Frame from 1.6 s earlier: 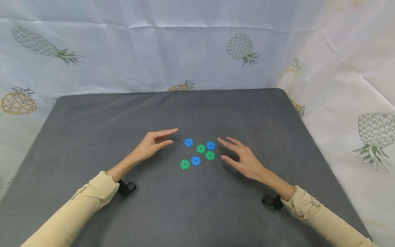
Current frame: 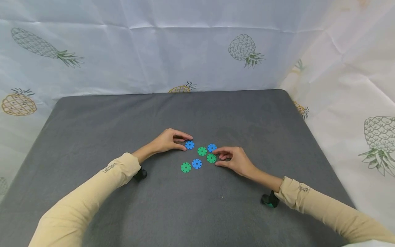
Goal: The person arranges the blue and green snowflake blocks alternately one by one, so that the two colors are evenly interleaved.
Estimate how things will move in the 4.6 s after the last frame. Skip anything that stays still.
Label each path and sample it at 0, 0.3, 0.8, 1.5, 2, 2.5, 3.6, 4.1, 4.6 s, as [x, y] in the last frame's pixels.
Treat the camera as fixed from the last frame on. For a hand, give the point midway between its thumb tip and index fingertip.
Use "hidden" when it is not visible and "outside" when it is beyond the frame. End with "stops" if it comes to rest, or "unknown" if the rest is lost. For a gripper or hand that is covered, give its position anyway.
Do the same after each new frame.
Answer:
blue snowflake block: [190, 145] [190, 145] [190, 146] [185, 145] [183, 144] [181, 139] [175, 124] [174, 116] [172, 115]
left hand: [188, 146] [190, 147] [190, 147] [187, 147] [184, 145] [181, 141] [175, 124] [173, 116] [172, 115]

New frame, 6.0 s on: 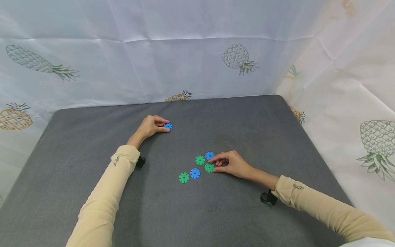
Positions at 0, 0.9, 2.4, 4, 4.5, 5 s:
green snowflake block: [209, 167] [209, 168] [211, 169] [213, 160] [208, 151] [207, 142]
right hand: [212, 168] [211, 169] [211, 172] [214, 161] [210, 152] [208, 143]

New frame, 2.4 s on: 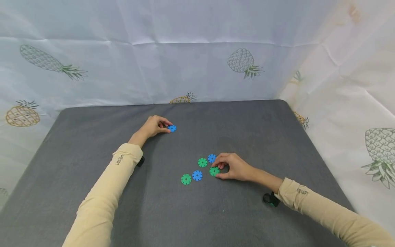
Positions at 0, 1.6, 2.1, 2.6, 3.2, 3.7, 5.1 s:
green snowflake block: [214, 172] [216, 162] [211, 153] [210, 144] [206, 134] [198, 126] [184, 124]
right hand: [214, 175] [217, 163] [213, 154] [212, 146] [207, 135] [199, 127] [182, 124]

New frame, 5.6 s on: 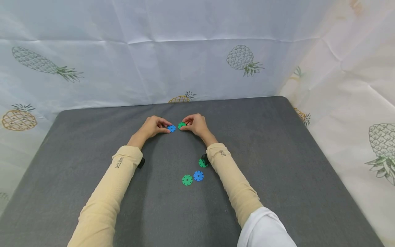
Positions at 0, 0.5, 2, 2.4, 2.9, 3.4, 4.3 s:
right hand: [180, 126] [182, 125] [180, 125] [180, 124] [187, 137] [198, 146] [211, 162]

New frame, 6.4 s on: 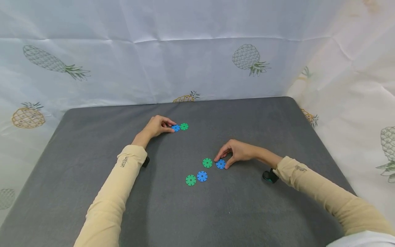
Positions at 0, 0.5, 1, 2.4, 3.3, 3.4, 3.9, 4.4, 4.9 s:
blue snowflake block: [220, 164] [221, 164] [221, 163] [222, 156] [218, 145] [217, 144] [212, 138] [206, 132] [203, 126]
right hand: [220, 167] [220, 166] [220, 166] [220, 159] [218, 146] [217, 145] [211, 139] [206, 132] [203, 127]

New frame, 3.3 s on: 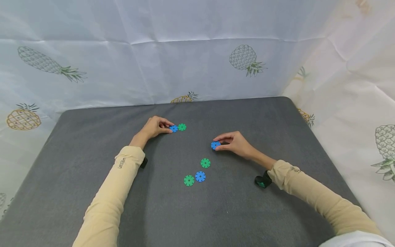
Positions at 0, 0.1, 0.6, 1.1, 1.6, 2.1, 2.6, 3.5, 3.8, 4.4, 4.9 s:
blue snowflake block: [215, 145] [215, 145] [209, 138] [204, 132] [201, 126] [197, 125] [197, 121] [191, 124] stops
right hand: [215, 146] [214, 145] [209, 140] [203, 133] [201, 127] [197, 125] [196, 121] [190, 123] stops

